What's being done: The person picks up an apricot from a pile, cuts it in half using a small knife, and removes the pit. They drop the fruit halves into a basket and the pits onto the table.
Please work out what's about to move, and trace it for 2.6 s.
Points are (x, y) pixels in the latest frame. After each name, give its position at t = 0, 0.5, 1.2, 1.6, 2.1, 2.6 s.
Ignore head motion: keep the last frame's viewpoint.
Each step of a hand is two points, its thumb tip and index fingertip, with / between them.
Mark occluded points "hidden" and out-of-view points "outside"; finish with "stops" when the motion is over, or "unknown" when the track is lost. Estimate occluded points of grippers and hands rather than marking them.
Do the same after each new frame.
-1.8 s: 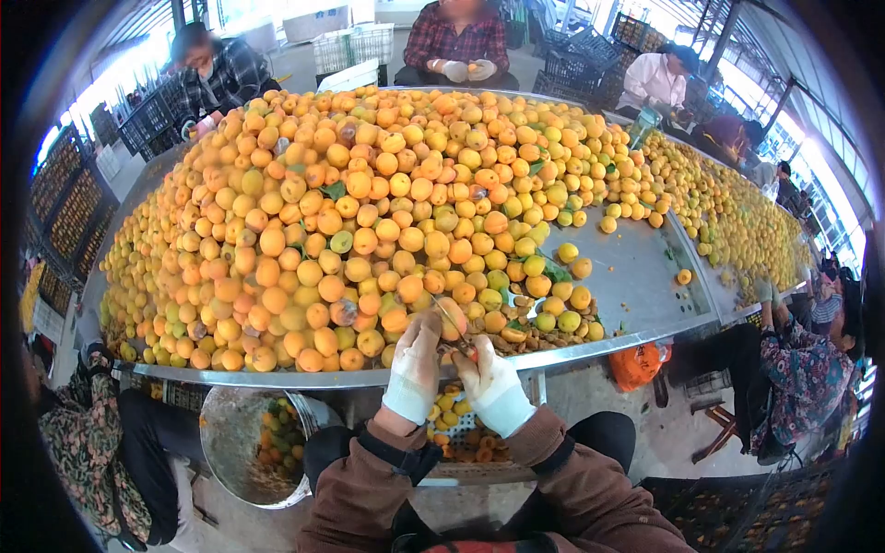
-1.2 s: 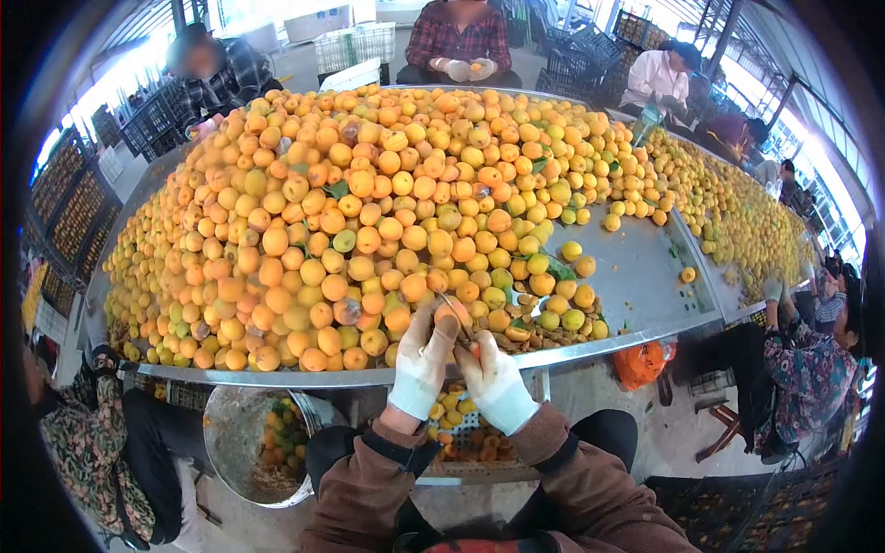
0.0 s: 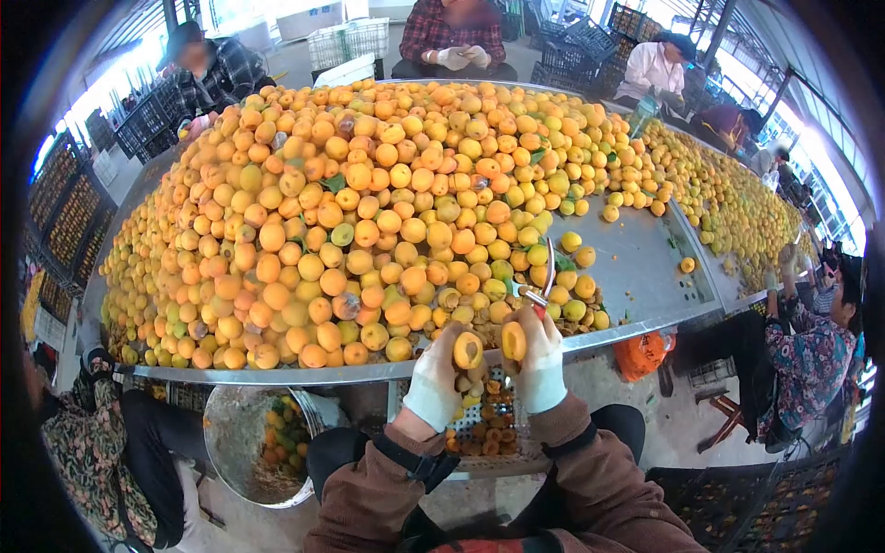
small red-handled knife: (542, 296) (502, 321) (506, 318) (490, 308) (523, 274) (492, 298)
orange apricot: (489, 346) (477, 347) (476, 358) (466, 339) (479, 345) hidden
orange apricot: (419, 315) (419, 315) (419, 315) (419, 315) (419, 315) (429, 301)
left hand: (466, 366)/(462, 325) (468, 337)/(480, 316) (477, 355)/(476, 333) (461, 303)/(475, 323) (480, 334)/(483, 331) (430, 320)/(417, 285)
right hand: (525, 313)/(514, 316) (482, 342)/(482, 341) (484, 346)/(482, 330) (469, 327)/(473, 311) (497, 286)/(509, 280) (496, 317)/(482, 320)

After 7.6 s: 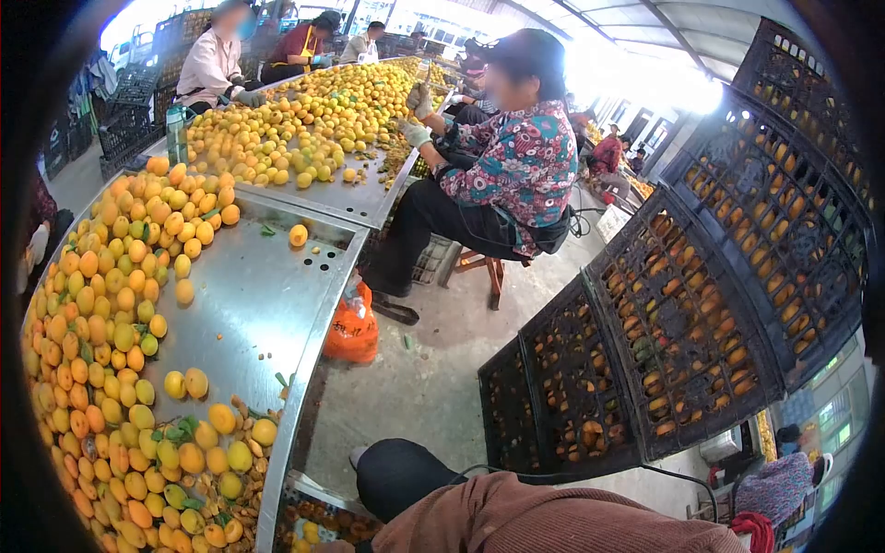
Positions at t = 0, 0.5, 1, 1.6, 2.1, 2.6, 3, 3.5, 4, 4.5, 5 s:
small red-handled knife: hidden hidden hidden outside outside (188, 552) outside outside outside outside outside

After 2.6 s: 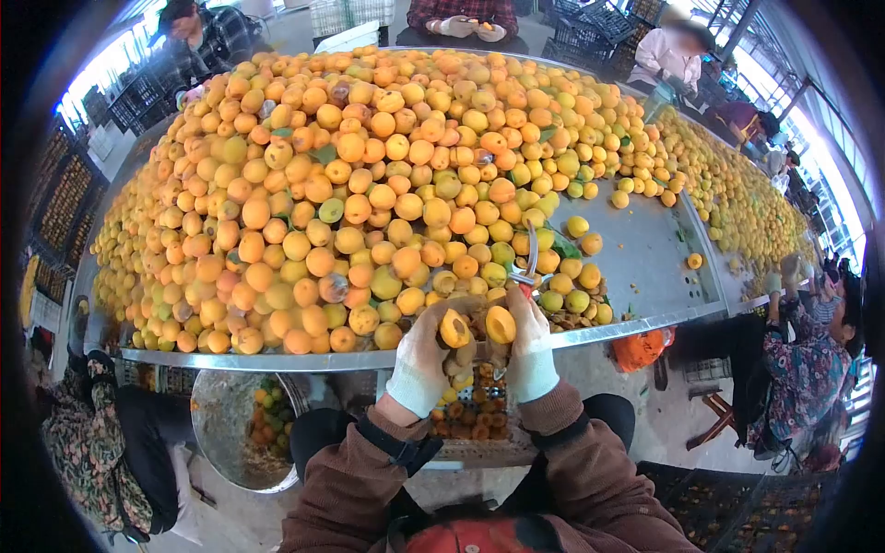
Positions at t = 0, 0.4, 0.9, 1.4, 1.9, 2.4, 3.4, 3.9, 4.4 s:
small red-handled knife: (528, 276) (490, 309) (497, 315) (497, 296) (504, 292) (515, 296) (493, 326) (482, 340) (481, 351)
orange apricot: (477, 326) (462, 349) (470, 357) (472, 338) (473, 334) hidden hidden hidden hidden
blemished orange apricot: hidden hidden hidden hidden hidden (432, 272) (239, 419) hidden hidden
left hand: (458, 331)/(457, 311) (462, 345)/(471, 314) (463, 332)/(478, 316) (465, 312)/(476, 301) (432, 293)/(426, 277) (435, 284)/(425, 256) (236, 406)/(224, 384) (338, 313)/(318, 288) (318, 302)/(300, 288)
right hand: (513, 296)/(500, 294) (481, 337)/(484, 333) (480, 350)/(476, 338) (482, 336)/(477, 314) (483, 319)/(481, 320) (496, 338)/(498, 322) (484, 371)/(478, 358) (477, 373)/(484, 366) (479, 381)/(482, 375)

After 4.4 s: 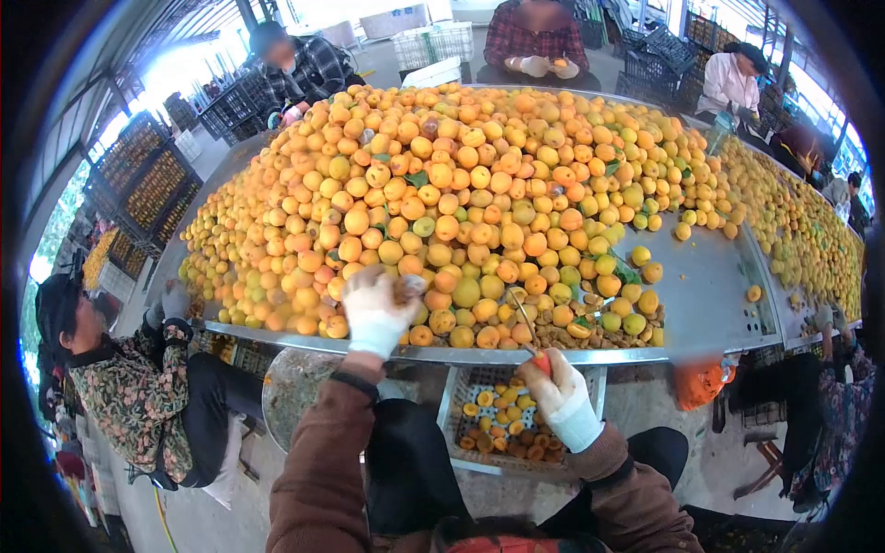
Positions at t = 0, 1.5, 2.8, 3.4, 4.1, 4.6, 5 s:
small red-handled knife: (535, 344) (564, 322) (555, 327) (546, 305) (535, 322) (523, 336) (524, 339)
orange apricot: hidden (534, 312) (524, 324) (504, 293) (521, 304) (506, 307) (503, 305)
left hand: (404, 296)/(391, 283) (518, 334)/(522, 305) (517, 322)/(531, 309) (498, 288)/(508, 281) (522, 305)/(519, 284) (506, 330)/(505, 293) (508, 320)/(497, 283)
right hand: (530, 369)/(534, 367) (561, 344)/(559, 346) (544, 345)/(545, 343) (533, 331)/(544, 316) (526, 351)/(535, 334) (515, 354)/(530, 334) (513, 362)/(521, 342)

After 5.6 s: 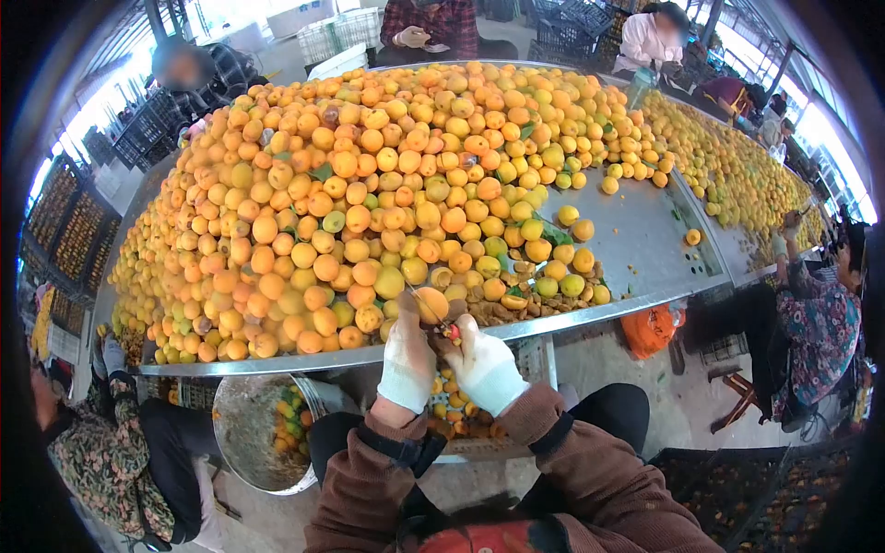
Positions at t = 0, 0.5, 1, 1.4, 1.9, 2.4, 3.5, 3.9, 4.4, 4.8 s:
small red-handled knife: (442, 325) (488, 289) (517, 276) (501, 286) (501, 282) (458, 298) (482, 282) (456, 315) (456, 324) (470, 319)
orange apricot: (430, 306) (468, 315) (468, 332) (459, 331) (473, 331) (448, 316) hidden hidden hidden hidden
yellow apricot with brown spot: (368, 318) (368, 318) (368, 318) (368, 318) (368, 318) (368, 318) (390, 305) (400, 299) (426, 302) (439, 324)
left hand: (430, 316)/(423, 292) (467, 322)/(464, 312) (455, 350)/(446, 312) (473, 329)/(467, 319) (467, 326)/(478, 312) (445, 308)/(451, 297) (382, 320)/(357, 312) (390, 302)/(392, 292) (425, 313)/(421, 283) (460, 341)/(444, 304)
right hand: (446, 349)/(459, 326) (475, 304)/(483, 306) (495, 297)/(487, 300) (492, 301)/(485, 302) (495, 294)/(481, 302) (459, 326)/(474, 298) (473, 295)/(482, 291) (454, 341)/(456, 333) (458, 354)/(458, 339) (475, 342)/(471, 345)

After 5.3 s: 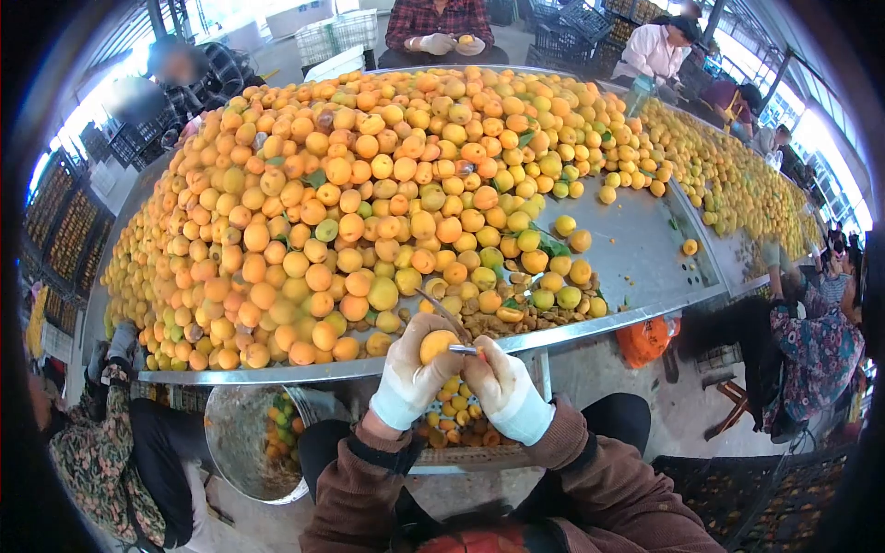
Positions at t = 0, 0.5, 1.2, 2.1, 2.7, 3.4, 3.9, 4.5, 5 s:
small red-handled knife: (466, 341) (467, 314) (478, 303) (444, 333) (451, 333) (436, 342) (483, 306) (536, 289) (496, 310)
yellow apricot with brown spot: (440, 348) (440, 321) (426, 304) (428, 307) (432, 305) (406, 317) (462, 331) (514, 341) (489, 330)
left hand: (459, 354)/(449, 333) (435, 315)/(455, 308) (450, 323)/(429, 289) (411, 300)/(432, 294) (423, 310)/(429, 294) (415, 325)/(398, 298) (454, 331)/(461, 318) (447, 345)/(464, 349) (476, 352)/(467, 349)
right hand: (469, 363)/(467, 359) (465, 339)/(466, 331) (465, 323)/(476, 313) (444, 353)/(462, 342) (448, 349)/(458, 336) (443, 358)/(462, 348) (471, 315)/(477, 321) (528, 305)/(503, 317) (490, 322)/(481, 324)

